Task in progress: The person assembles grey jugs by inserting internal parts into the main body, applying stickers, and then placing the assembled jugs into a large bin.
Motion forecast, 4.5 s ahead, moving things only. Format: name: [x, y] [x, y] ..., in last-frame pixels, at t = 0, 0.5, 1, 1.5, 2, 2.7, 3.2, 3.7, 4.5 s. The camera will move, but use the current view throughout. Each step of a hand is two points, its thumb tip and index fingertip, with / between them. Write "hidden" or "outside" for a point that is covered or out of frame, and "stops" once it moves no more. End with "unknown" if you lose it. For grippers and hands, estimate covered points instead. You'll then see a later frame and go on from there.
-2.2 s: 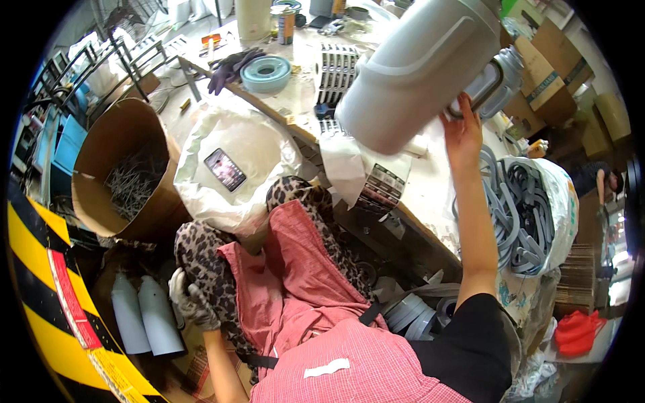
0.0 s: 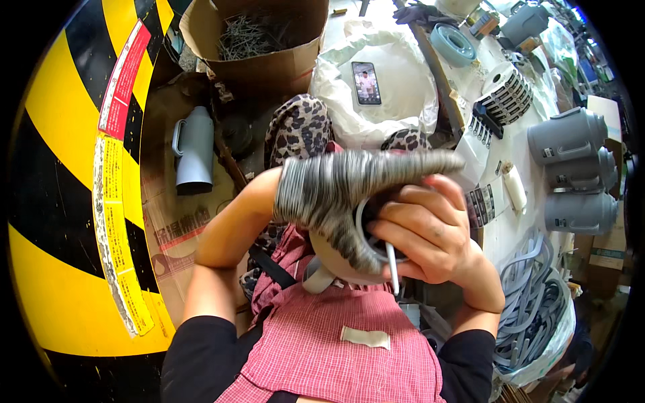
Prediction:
grey jug with side handle: [361, 234] [337, 70] outside [370, 194] [376, 209] [372, 211] [379, 216] [368, 210] [341, 191]
white gasket ring: hidden hidden hidden hidden [451, 156] [386, 187] [399, 198] [390, 218] hidden
left hand: [454, 183]/[483, 137] [299, 41]/[289, 34] outside [373, 230]/[355, 201] [396, 262]/[397, 185] [382, 236]/[374, 178] [400, 240]/[387, 185] [392, 245]/[396, 218] [357, 99]/[357, 89]
right hand: [379, 265]/[384, 223] [418, 100]/[427, 52] [410, 106]/[408, 107] [419, 106]/[418, 107] [464, 150]/[458, 127] [401, 191]/[387, 164] [409, 232]/[412, 225] [418, 239]/[411, 227] [493, 216]/[500, 211]

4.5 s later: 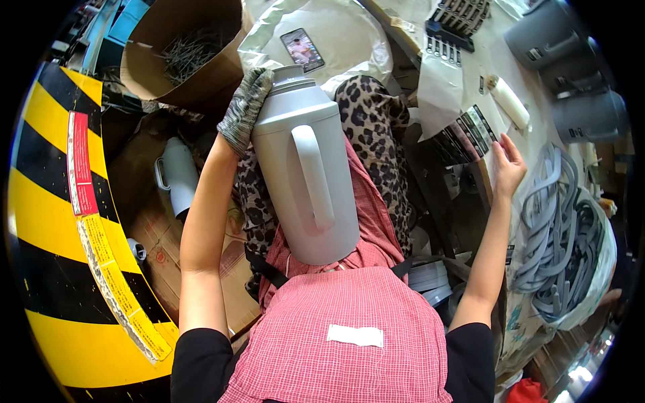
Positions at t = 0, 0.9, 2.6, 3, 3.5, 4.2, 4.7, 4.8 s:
grey jug with side handle: [305, 169] [308, 163] [320, 157] [294, 159] [299, 171] [304, 178] stops
grey jug with carrying handle: [542, 33] [542, 33] [542, 33] [542, 33] [542, 33] outside [555, 59] [563, 70]
grey jug with carrying handle: [589, 117] [589, 117] [589, 117] [589, 117] [605, 112] [585, 76] hidden hidden
rectangular barcode sticker: [487, 131] [486, 132] [327, 221] hidden hidden hidden hidden hidden
left hand: [272, 75]/[275, 64] [271, 57]/[286, 58] [246, 77]/[253, 59] [261, 63]/[255, 62] [282, 65]/[284, 65] [547, 42]/[541, 25] [551, 49]/[547, 39] [542, 53]/[534, 30]
right hand: [495, 138]/[502, 130] [495, 134]/[501, 129] [451, 76]/[453, 66] [477, 62]/[476, 56] [584, 77]/[593, 85] [615, 141]/[614, 142] [580, 88]/[585, 100] [572, 75]/[574, 81]

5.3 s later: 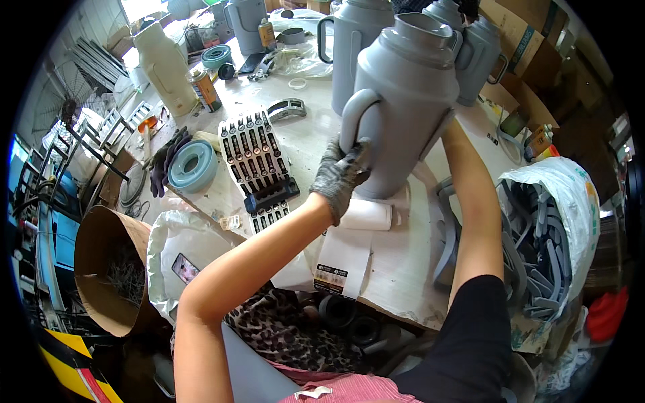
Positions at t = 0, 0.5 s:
grey jug with carrying handle: [401, 109] [487, 114]
grey jug with carrying handle: [358, 50] [358, 64]
left hand: [369, 138]/[362, 137] [429, 161]/[420, 140]
right hand: [426, 68]/[418, 67] [444, 102]/[439, 81]

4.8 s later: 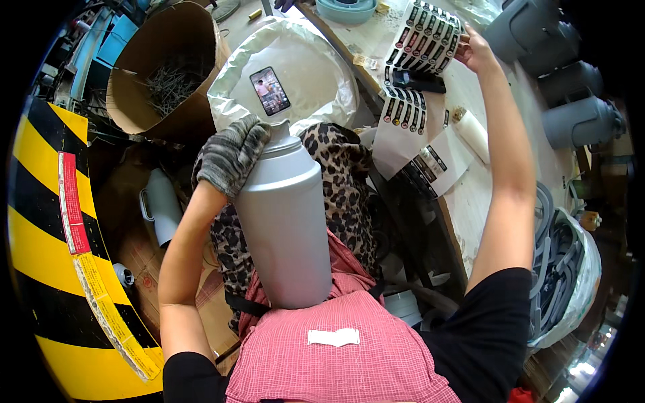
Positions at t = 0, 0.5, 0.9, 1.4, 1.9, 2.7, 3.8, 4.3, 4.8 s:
grey jug with side handle: [282, 220] [320, 208] [290, 210] [278, 202] [241, 234] [272, 213] [285, 214] [285, 214] [290, 206]
narrow black brand sticker: hidden hidden hidden hidden hidden hidden [396, 115] [387, 114] [311, 197]
roll of black brand stickers: [429, 37] [440, 33] [437, 27] [432, 25] stops
left hand: [264, 126]/[259, 119] [280, 150]/[271, 140] [272, 181]/[274, 178] [207, 158]/[210, 148] [157, 173]/[171, 161] [233, 118]/[244, 119] [379, 118]/[384, 114] [386, 100]/[384, 103] [230, 192]/[241, 190]
right hand: [475, 25]/[463, 33] [460, 8]/[446, 12] [467, 17]/[455, 9] [346, 66]/[334, 56] [245, 175]/[238, 147] [391, 117]/[392, 104] [402, 102]/[401, 99] [391, 102]/[394, 101] [330, 195]/[331, 192]

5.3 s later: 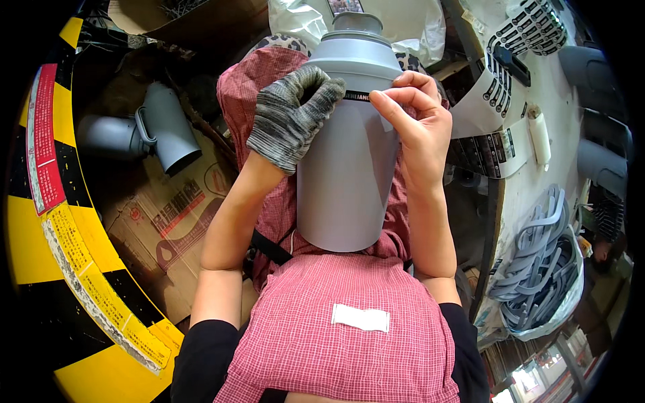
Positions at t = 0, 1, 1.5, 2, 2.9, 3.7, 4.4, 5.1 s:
grey jug with side handle: [348, 146] [338, 140] [312, 134] [321, 130] [289, 123] [275, 140] [314, 160] [286, 161]
narrow black brand sticker: [355, 96] [352, 91] [285, 106] hidden hidden hidden hidden hidden
round grey base cap: hidden hidden hidden hidden [427, 319] [442, 313] [488, 286] [427, 199]
left hand: [339, 87]/[334, 92] [354, 75]/[341, 38] outside [332, 21]/[333, 4] [276, 15]/outside [178, 101]/[175, 76] [210, 184]/[202, 171] [189, 181]/[176, 152]
right hand: [375, 97]/[381, 96] [395, 100]/[412, 71] [506, 148]/[515, 143] [513, 149]/[516, 145] [472, 283]/[475, 279] [463, 310]/[461, 291] [439, 295]/[460, 278] [509, 217]/[492, 148]

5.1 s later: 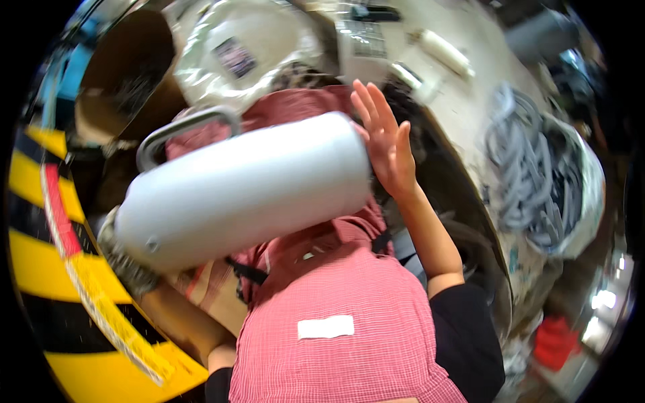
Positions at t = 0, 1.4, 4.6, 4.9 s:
grey jug with side handle: [242, 191] [241, 231] hidden hidden
left hand: [156, 209]/[144, 193] [260, 274]/[212, 278] [185, 231]/[186, 229] [158, 229]/[170, 223]
right hand: [417, 121]/[371, 82] [529, 103]/[560, 101] [524, 18]/[530, 28] [509, 17]/[522, 18]

